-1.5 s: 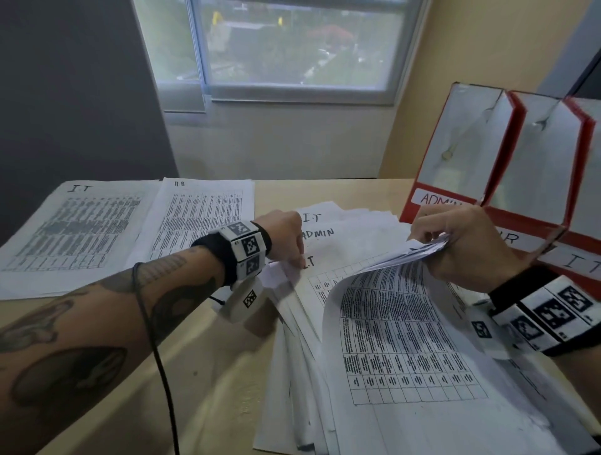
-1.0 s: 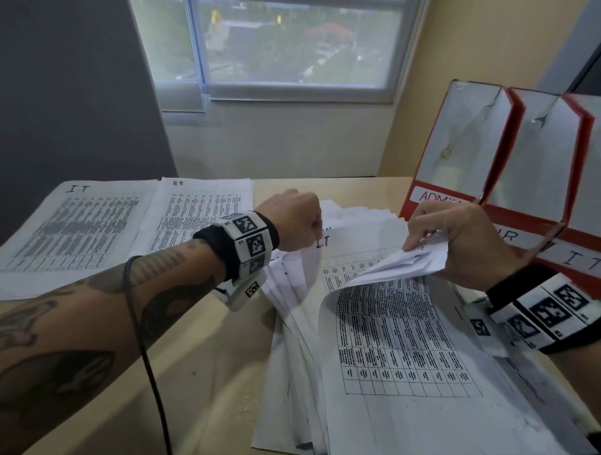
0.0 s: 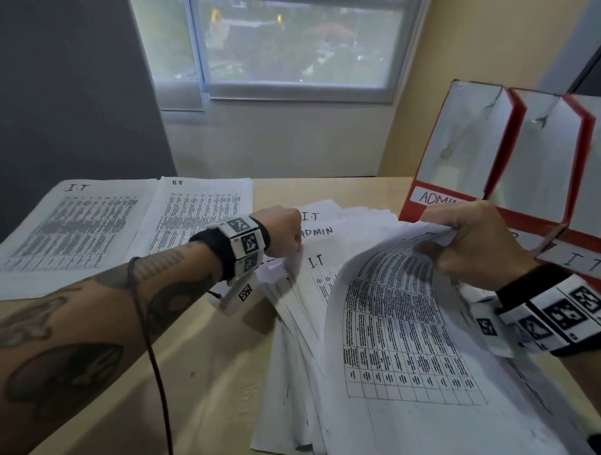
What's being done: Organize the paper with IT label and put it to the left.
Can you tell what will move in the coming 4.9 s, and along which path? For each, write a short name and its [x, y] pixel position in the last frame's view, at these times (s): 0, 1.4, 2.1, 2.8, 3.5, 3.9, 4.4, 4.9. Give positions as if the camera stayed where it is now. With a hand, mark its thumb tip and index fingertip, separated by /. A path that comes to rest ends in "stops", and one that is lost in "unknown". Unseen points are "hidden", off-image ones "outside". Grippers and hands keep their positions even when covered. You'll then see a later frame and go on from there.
bundle of IT-labeled papers: [402, 342] [394, 344] [391, 344] [397, 349] [385, 293] [435, 142] [417, 186] [417, 174]
left hand: [293, 244]/[292, 247] [303, 250]/[298, 240] [361, 235]/[361, 236] [305, 247]/[301, 241] [392, 256]/[372, 220] [384, 127]/[371, 130] [373, 179]/[359, 171] [365, 192]/[346, 202]
right hand: [421, 254]/[426, 252] [407, 262]/[415, 256] [389, 260]/[394, 254] [407, 254]/[413, 253] [418, 202]/[422, 176] [552, 104]/[538, 123] [462, 190]/[468, 163] [440, 190]/[452, 181]

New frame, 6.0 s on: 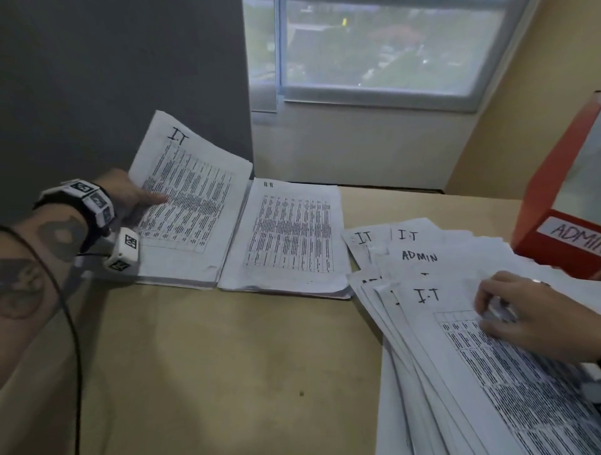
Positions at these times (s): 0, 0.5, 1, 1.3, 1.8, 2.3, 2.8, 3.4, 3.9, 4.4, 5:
bundle of IT-labeled papers: [188, 202] [187, 219] stops
bundle of IT-labeled papers: [531, 389] [531, 389] [531, 389] [536, 420] [536, 405] [535, 395] [544, 402] [523, 391] [507, 391] [488, 395] [496, 408]
left hand: [169, 204]/[152, 203] [181, 206]/[140, 202] [408, 281]/[391, 260] [433, 308]/[421, 292] [441, 283]/[416, 284] [408, 275]/[392, 278] [473, 270]/[460, 270] [472, 282]/[461, 288] [479, 279]/[451, 276] [448, 274]/[436, 257] [465, 273]/[464, 279]
right hand: [479, 335]/[481, 319] [469, 321]/[477, 315] [444, 306]/[436, 282] [456, 281]/[460, 284] [459, 278]/[477, 278] [538, 284]/[534, 282] [499, 277]/[509, 280] [514, 256]/[513, 254] [506, 267]/[510, 268] [520, 276]/[544, 276] [493, 279]/[513, 276]

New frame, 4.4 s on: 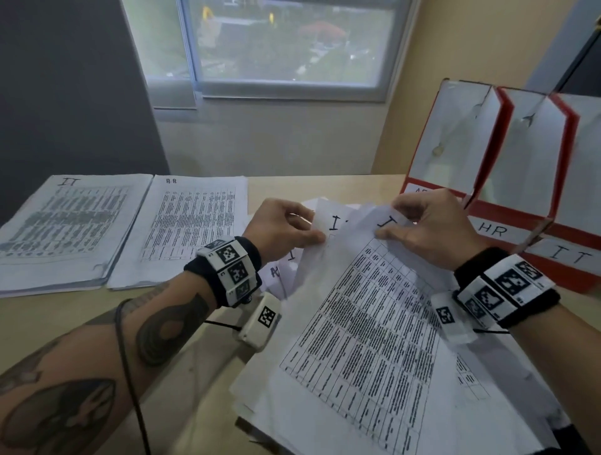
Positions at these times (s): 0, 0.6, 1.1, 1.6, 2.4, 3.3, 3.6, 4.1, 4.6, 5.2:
bundle of IT-labeled papers: [371, 338] [375, 347] [387, 342] [379, 347] [388, 355] [383, 353] [390, 354] [380, 356] [393, 355] [367, 331]
left hand: [322, 240]/[313, 228] [332, 237]/[334, 242] [320, 279]/[308, 241] [295, 244]/[298, 249] [305, 278]/[296, 244] [332, 218]/[321, 227] [308, 278]/[290, 256] [349, 244]/[334, 245] [326, 228]/[310, 239] [337, 217]/[323, 237]
right hand: [373, 233]/[387, 229] [351, 239]/[364, 234] [376, 241]/[365, 225] [367, 242]/[367, 243] [390, 249]/[375, 216] [392, 247]/[392, 224] [403, 249]/[393, 242] [375, 251]/[372, 247] [409, 252]/[417, 223] [411, 238]/[405, 238]

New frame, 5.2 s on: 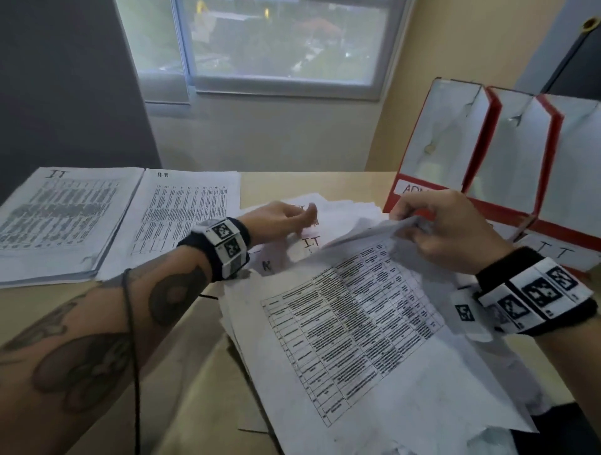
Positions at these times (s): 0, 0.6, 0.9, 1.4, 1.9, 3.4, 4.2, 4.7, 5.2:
bundle of IT-labeled papers: [357, 324] [394, 339] [387, 333] [399, 326] [418, 341] [432, 336] [333, 164] [359, 164] [364, 166]
left hand: [328, 211]/[315, 232] [306, 232]/[306, 235] [353, 215]/[342, 217] [383, 242]/[372, 251] [367, 249]/[349, 219] [386, 233]/[385, 202] [322, 111]/[308, 122] [331, 154]/[315, 149] [331, 152]/[315, 161]
right hand: [400, 233]/[394, 232] [419, 231]/[414, 234] [403, 225]/[392, 228] [431, 214]/[429, 213] [466, 235]/[456, 225] [458, 226]/[447, 226] [442, 23]/outside [418, 144]/[430, 132] [428, 146]/[430, 142]

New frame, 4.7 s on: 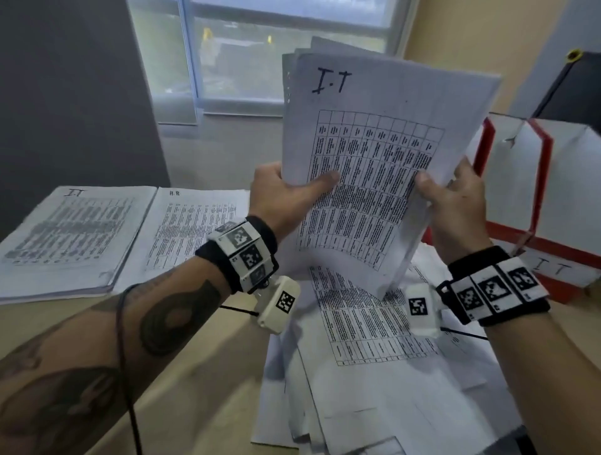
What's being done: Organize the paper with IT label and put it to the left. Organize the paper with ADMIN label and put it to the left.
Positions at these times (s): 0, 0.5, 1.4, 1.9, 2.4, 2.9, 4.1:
bundle of IT-labeled papers: [366, 188] [372, 190] [372, 186] [129, 175] [72, 222] [82, 236] [85, 234]
ADMIN-labeled paper: [380, 324] [380, 324] [380, 324] [380, 324] [380, 324] [380, 324] [369, 308]
left hand: [338, 176]/[323, 170] [338, 174]/[322, 182] [337, 203]/[322, 208] [93, 172]/[83, 184] [48, 220]/[21, 224] [54, 242]/[15, 244] [324, 229]/[321, 231]
right hand: [417, 167]/[428, 155] [427, 169]/[429, 165] [405, 197]/[408, 182] [342, 287]/[342, 272] [331, 284]/[336, 272] [329, 279]/[333, 271] [341, 250]/[335, 211]

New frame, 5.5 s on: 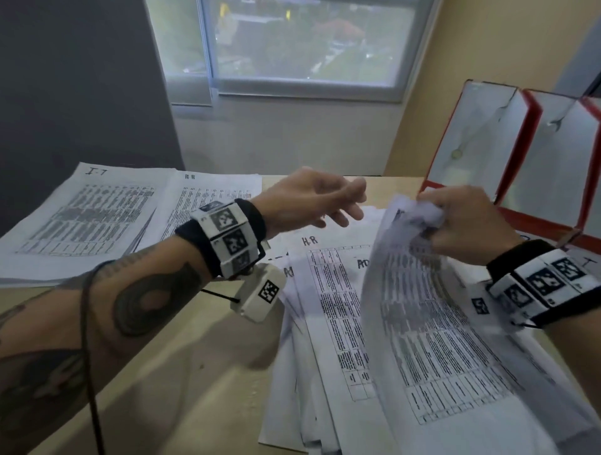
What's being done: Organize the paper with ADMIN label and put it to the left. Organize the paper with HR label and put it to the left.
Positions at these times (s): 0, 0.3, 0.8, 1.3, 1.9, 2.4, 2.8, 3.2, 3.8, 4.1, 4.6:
ADMIN-labeled paper: [437, 328] [413, 229] [430, 136] [279, 127] [306, 190] hidden hidden hidden hidden hidden hidden
ADMIN-labeled paper: hidden [485, 369] [485, 369] [453, 341] [453, 334] [376, 204] [416, 123] [310, 162] outside outside outside
left hand: [367, 184]/[361, 207] [377, 194]/[361, 200] [395, 116]/[378, 113] [253, 118]/[237, 131] [289, 174]/[275, 190] [346, 200]/[333, 207] [363, 130]/[353, 137] [260, 114]/[257, 126] outside outside outside
right hand: [410, 234]/[429, 231] [462, 146]/[515, 103] [488, 134]/[490, 111] [390, 268]/[366, 237] [419, 215]/[427, 206] [424, 105]/[462, 73] [467, 140]/[476, 114] [366, 176]/[366, 157] [362, 264]/[362, 246] [354, 270]/[355, 250] [350, 273]/[354, 262]

